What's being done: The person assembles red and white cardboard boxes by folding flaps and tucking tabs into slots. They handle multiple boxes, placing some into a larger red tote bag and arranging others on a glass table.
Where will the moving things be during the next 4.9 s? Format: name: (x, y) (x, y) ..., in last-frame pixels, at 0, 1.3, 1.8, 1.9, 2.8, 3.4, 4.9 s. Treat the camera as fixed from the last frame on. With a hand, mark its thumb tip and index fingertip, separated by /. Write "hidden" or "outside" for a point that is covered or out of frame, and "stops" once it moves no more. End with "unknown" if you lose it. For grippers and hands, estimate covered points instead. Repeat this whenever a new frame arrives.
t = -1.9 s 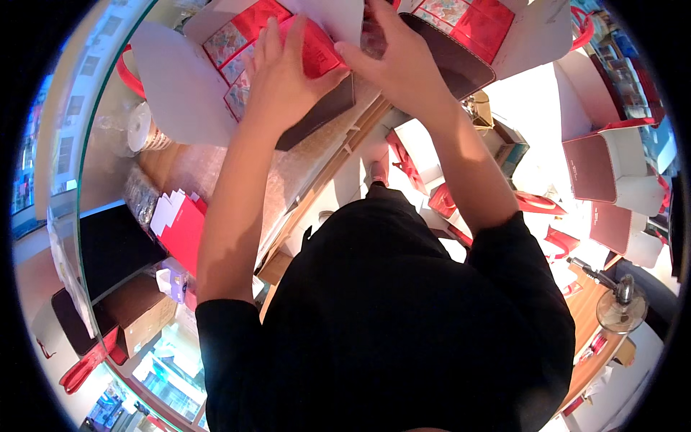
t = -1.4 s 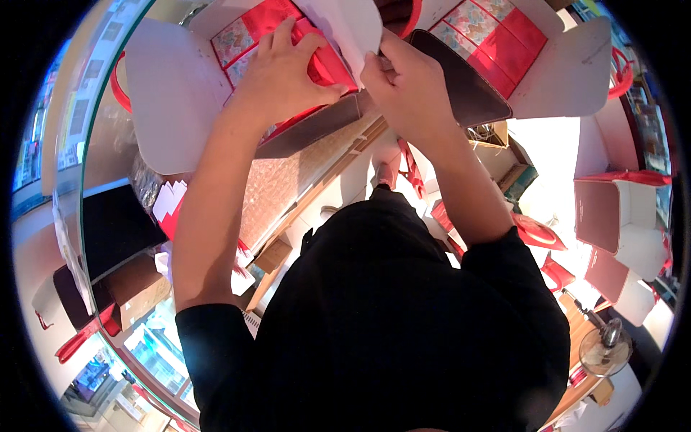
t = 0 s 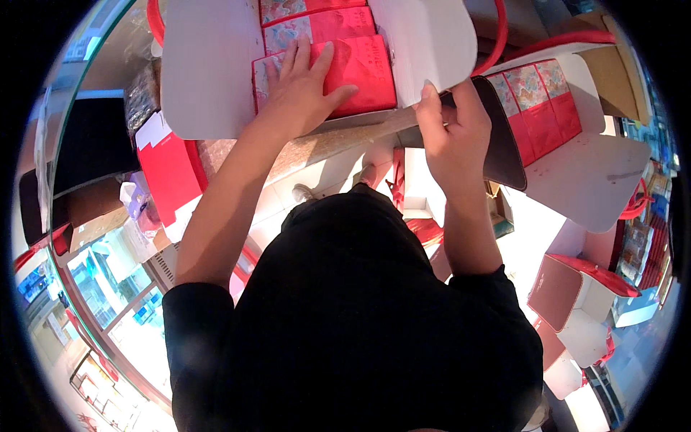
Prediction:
red gift tote with white lining and brown ends: (318, 59) (314, 50) (312, 52) (314, 51) (312, 48) (336, 77) (335, 140)
small red box with patterned end: (324, 78) (326, 82) (326, 82) (326, 82) (329, 75) (388, 97) (408, 131)
small red box with patterned end: (318, 28) (330, 28) (328, 27) (329, 27) (322, 26) (330, 57) (334, 116)
left hand: (351, 92)/(326, 42) (354, 28)/(338, 33) (331, 33)/(321, 31) (321, 38)/(319, 28) (296, 48)/(343, 40) (300, 88)/(336, 84) (352, 166)/(365, 147)
right hand: (425, 94)/(430, 63) (405, 90)/(412, 55) (407, 92)/(408, 59) (408, 91)/(411, 58) (408, 92)/(417, 52) (486, 66)/(484, 55) (417, 188)/(399, 119)

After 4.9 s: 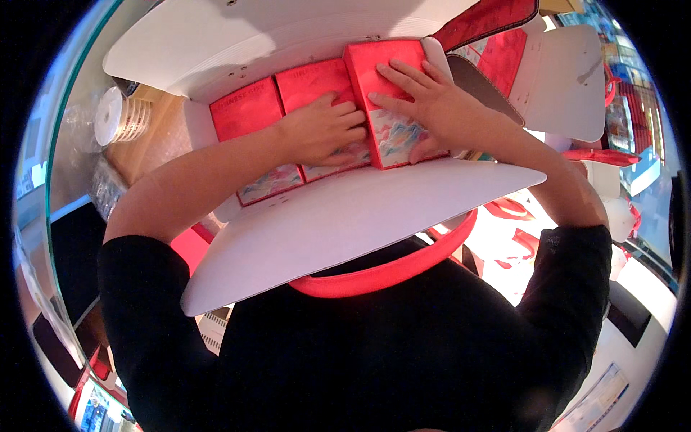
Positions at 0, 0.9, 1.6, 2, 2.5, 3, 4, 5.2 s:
red gift tote with white lining and brown ends: (324, 140) (329, 149) (334, 154) (333, 155) (334, 151) (336, 151) (327, 151) (331, 128)
left hand: (349, 157)/(353, 134) (346, 154)/(355, 139) (346, 172)/(361, 150) (346, 171)/(359, 149) (347, 169)/(370, 148) (358, 166)/(381, 151) (333, 170)/(349, 152) (339, 151)/(353, 96)
right hand: (418, 150)/(377, 95) (409, 162)/(371, 139) (394, 171)/(374, 151) (395, 164)/(382, 147) (420, 147)/(391, 117) (407, 170)/(386, 134) (385, 165)/(375, 138) (391, 149)/(380, 81)

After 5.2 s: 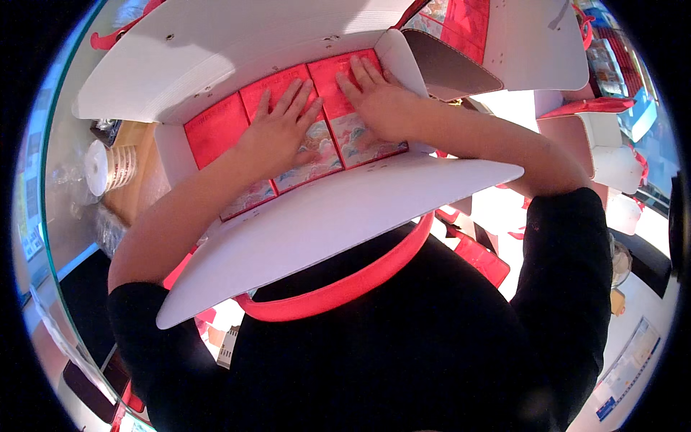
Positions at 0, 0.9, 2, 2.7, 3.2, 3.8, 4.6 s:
red gift tote with white lining and brown ends: (302, 135) (296, 137) (289, 142) (304, 191) (312, 185) (310, 187) (306, 181)
small red box with patterned end: (358, 108) (356, 108) (357, 121) (373, 170) (376, 175) (376, 172) (368, 170)
small red box with patterned end: (292, 127) (289, 127) (289, 140) (305, 178) (310, 178) (308, 177) (303, 183)
left hand: (316, 156)/(317, 99) (309, 174)/(308, 113) (173, 190)/(159, 168) (200, 235)/(183, 203) (265, 233)/(254, 222) (255, 228)/(245, 214) (296, 219)/(325, 170)
right hand: (370, 142)/(341, 77) (368, 141)/(337, 81) (424, 79)/(427, 51) (429, 193)/(425, 155) (422, 205)/(420, 166) (422, 202)/(420, 163) (419, 198)/(415, 154)

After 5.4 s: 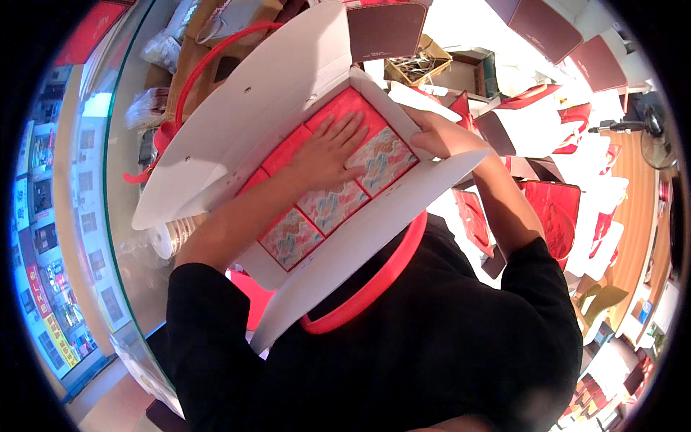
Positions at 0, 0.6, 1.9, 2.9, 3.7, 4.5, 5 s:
red gift tote with white lining and brown ends: (313, 178) (310, 166) (542, 61) outside stops
red gift tote with white lining and brown ends: (548, 24) (548, 24) (548, 24) (548, 24) outside (575, 14) (584, 42)
small red box with patterned end: (365, 143) (366, 145) hidden outside outside stops
small red box with patterned end: (318, 184) (325, 193) hidden outside outside stops
left hand: (365, 170)/(368, 125) (329, 171)/(325, 133) (481, 76)/(470, 45) (365, 202)/(362, 193) (346, 28)/(338, 35) (380, 55)/(377, 59) (457, 104)/(453, 105)
right hand: (415, 140)/(389, 107) (409, 146)/(386, 117) (550, 138)/(544, 126) outside unknown

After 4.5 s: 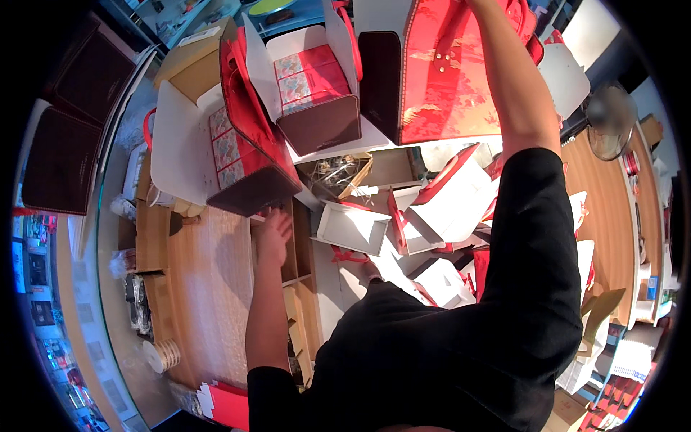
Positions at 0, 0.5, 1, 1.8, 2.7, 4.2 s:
red gift tote with white lining and brown ends: (448, 73) (414, 160) (310, 368) (215, 335) (188, 280) (188, 280)
flat red carton blank with white tabs: (228, 406) (228, 406) (228, 406) (228, 406) (238, 410) (213, 404)
left hand: (274, 211)/(279, 209) (338, 246)/(344, 239) (336, 324)/(343, 302) (284, 346)/(272, 342) (263, 424)/(255, 430) (201, 412)/(178, 419)

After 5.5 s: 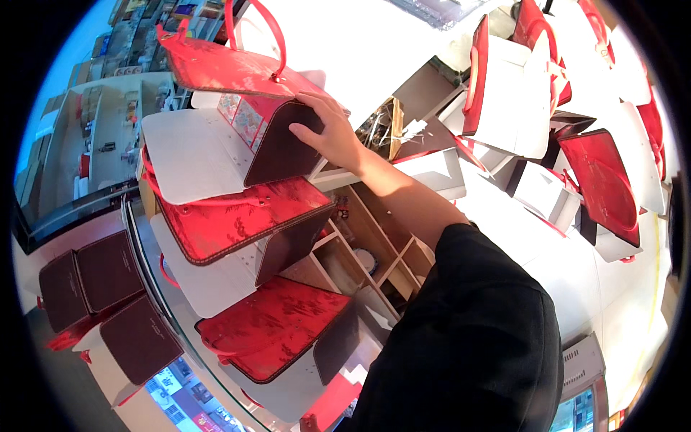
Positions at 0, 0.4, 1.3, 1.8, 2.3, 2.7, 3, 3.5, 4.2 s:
red gift tote with white lining and brown ends: (246, 124) (240, 128) (247, 131) (251, 136) (269, 133) (299, 107) (310, 105) (296, 106) (257, 135)
small red box with patterned end: (259, 132) (253, 130) (274, 133) (279, 143) (311, 138) (323, 119) (332, 118) (317, 117) (286, 144)
small red box with patterned end: (245, 119) (243, 121) (250, 119) (253, 135) (268, 119) (279, 97) (282, 94) (271, 95) (262, 135)
left hand: (316, 412)/(308, 409) (322, 414)/(313, 412) (365, 400)/(358, 400) (373, 393)/(366, 394) (382, 385)/(376, 385) (405, 380)/(399, 382) (422, 381)/(418, 384) (432, 383)/(428, 386) (403, 376)/(399, 378)
right hand: (296, 124)/(301, 94) (282, 91)/(274, 76) (343, 74)/(341, 55) (280, 73)/(277, 66) (316, 53)/(309, 50) (327, 45)/(318, 39) (337, 44)/(335, 37) (312, 81)/(322, 28) (289, 98)/(286, 57)

